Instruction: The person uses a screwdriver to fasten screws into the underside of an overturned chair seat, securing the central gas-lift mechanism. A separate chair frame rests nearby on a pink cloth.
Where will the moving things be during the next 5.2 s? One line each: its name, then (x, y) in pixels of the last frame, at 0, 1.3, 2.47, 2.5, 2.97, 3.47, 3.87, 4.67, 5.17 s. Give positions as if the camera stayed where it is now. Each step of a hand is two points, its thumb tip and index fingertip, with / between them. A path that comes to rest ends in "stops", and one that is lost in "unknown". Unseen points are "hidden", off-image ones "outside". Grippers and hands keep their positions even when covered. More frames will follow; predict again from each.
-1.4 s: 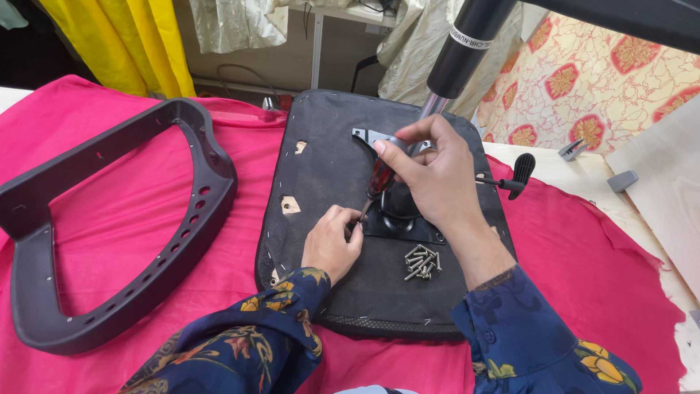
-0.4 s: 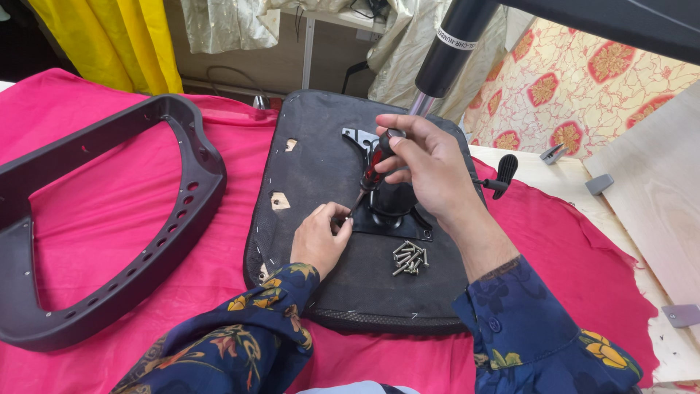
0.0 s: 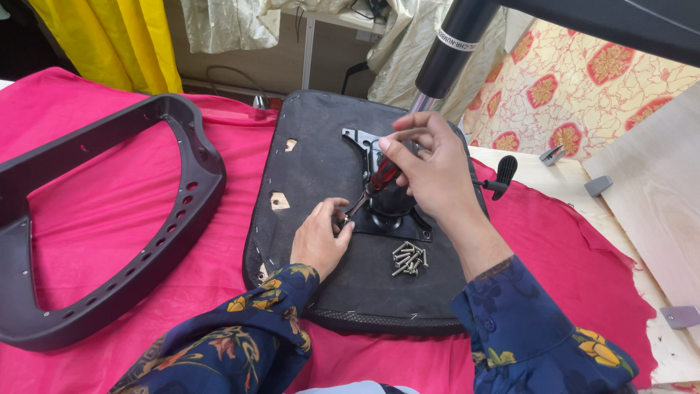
right hand: (385, 144)/(398, 131) (402, 133)/(392, 121) (387, 143)/(391, 138) (384, 146)/(393, 144) (386, 145)/(390, 141) (393, 141)/(387, 140) (394, 142)/(391, 130) (397, 143)/(404, 140) (395, 141)/(398, 141)

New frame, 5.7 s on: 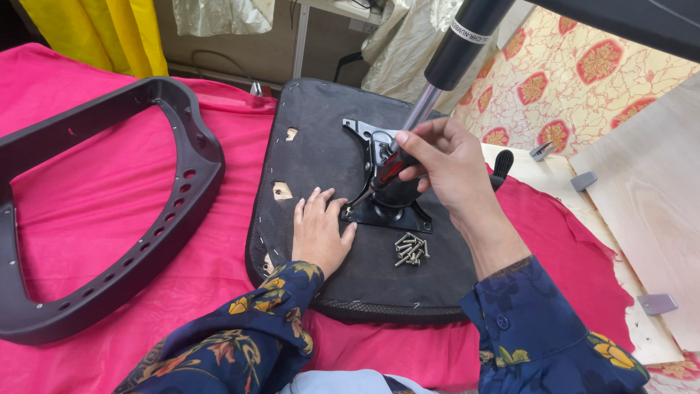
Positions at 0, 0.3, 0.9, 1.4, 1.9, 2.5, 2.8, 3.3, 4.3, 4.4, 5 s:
right hand: (405, 133)/(412, 134) (408, 130)/(397, 121) (408, 131)/(402, 125) (408, 130)/(399, 125) (414, 133)/(401, 124) (405, 136)/(404, 133) (418, 132)/(405, 129) (416, 134)/(408, 128) (413, 136)/(406, 124) (416, 135)/(408, 122) (407, 144)/(413, 134)

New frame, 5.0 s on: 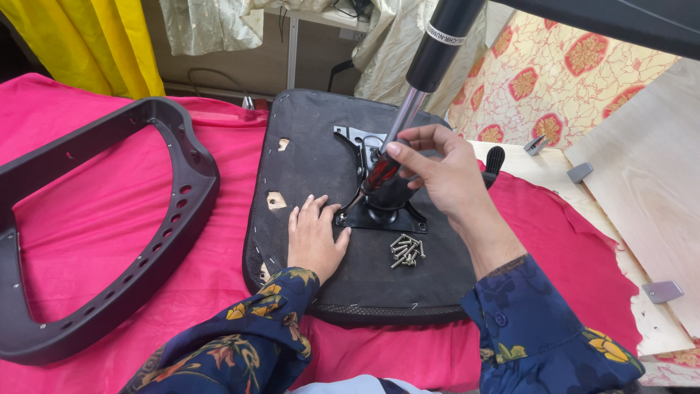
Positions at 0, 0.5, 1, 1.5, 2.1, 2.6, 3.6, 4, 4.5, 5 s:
right hand: (394, 147)/(400, 138) (399, 142)/(389, 127) (403, 138)/(401, 134) (394, 144)/(403, 141) (386, 148)/(399, 144) (402, 143)/(396, 130) (411, 143)/(399, 136) (390, 153)/(402, 151) (392, 156)/(412, 151) (402, 146)/(394, 135)

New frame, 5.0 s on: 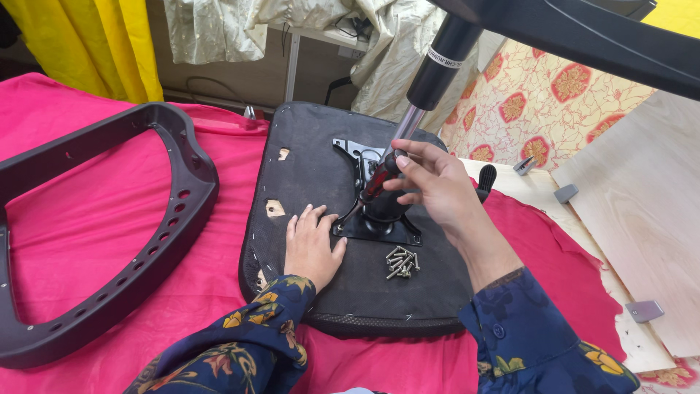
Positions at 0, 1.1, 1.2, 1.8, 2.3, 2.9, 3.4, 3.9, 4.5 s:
right hand: (403, 159)/(395, 149) (401, 157)/(392, 145) (394, 162)/(400, 158) (394, 163)/(404, 162) (394, 162)/(400, 155) (398, 162)/(398, 162) (403, 159)/(395, 150) stops

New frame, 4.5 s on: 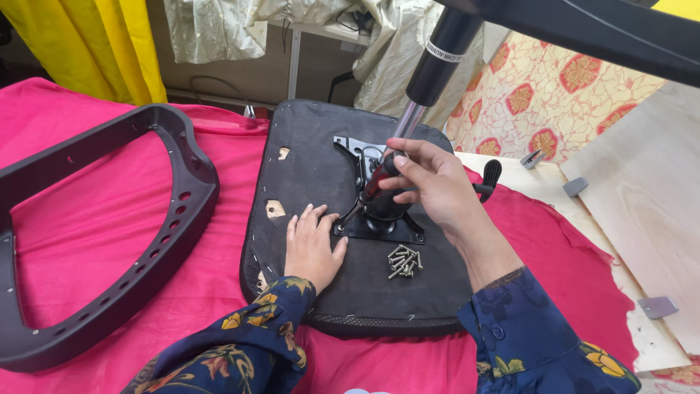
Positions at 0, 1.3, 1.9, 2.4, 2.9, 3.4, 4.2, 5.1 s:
red and black screwdriver: (374, 184) (374, 189) (375, 189) (387, 210) (433, 244) (474, 291) (459, 274) (454, 242)
silver screw: hidden hidden hidden hidden hidden hidden (397, 278) (421, 244)
left hand: (344, 240)/(334, 213) (343, 233)/(342, 219) (343, 235)/(336, 221) (342, 236)/(333, 217) (341, 234)/(334, 220) (369, 264)/(363, 251) (393, 280)/(387, 275) (417, 246)/(412, 244)
right hand: (399, 159)/(390, 148) (395, 162)/(397, 156) (395, 164)/(394, 156) (396, 180)/(414, 184) (472, 249)/(449, 235) (454, 293)/(456, 283) (438, 274)/(446, 271) (435, 239)/(441, 242)

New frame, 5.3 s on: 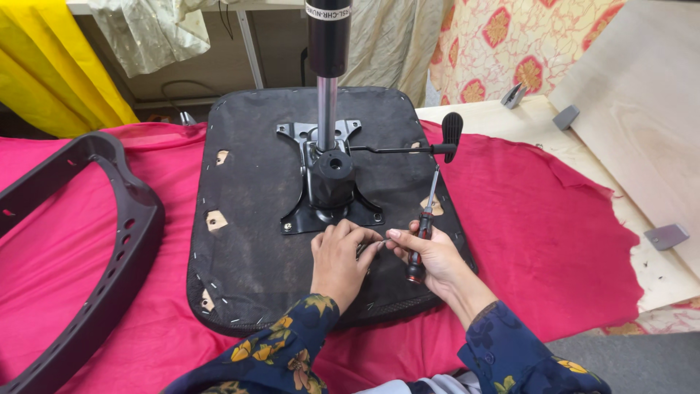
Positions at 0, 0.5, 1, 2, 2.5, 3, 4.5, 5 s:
red and black screwdriver: (423, 227) (424, 222) (414, 220) (417, 225) (417, 223) (413, 221) (448, 201) (438, 201)
silver screw: (382, 242) (390, 222) stops
left hand: (378, 245)/(376, 239) (382, 247)/(375, 223) (356, 228)/(339, 226) (352, 219)/(324, 192) (352, 218)/(322, 192) (343, 223)/(315, 199) (388, 232)/(386, 227) (387, 232)/(384, 225)
right hand: (397, 230)/(412, 225) (399, 219)/(417, 216) (391, 224)/(404, 220) (395, 223)/(406, 223) (395, 224)/(406, 222) (389, 227)/(401, 224) (451, 202)/(466, 173) (429, 209)/(441, 168)

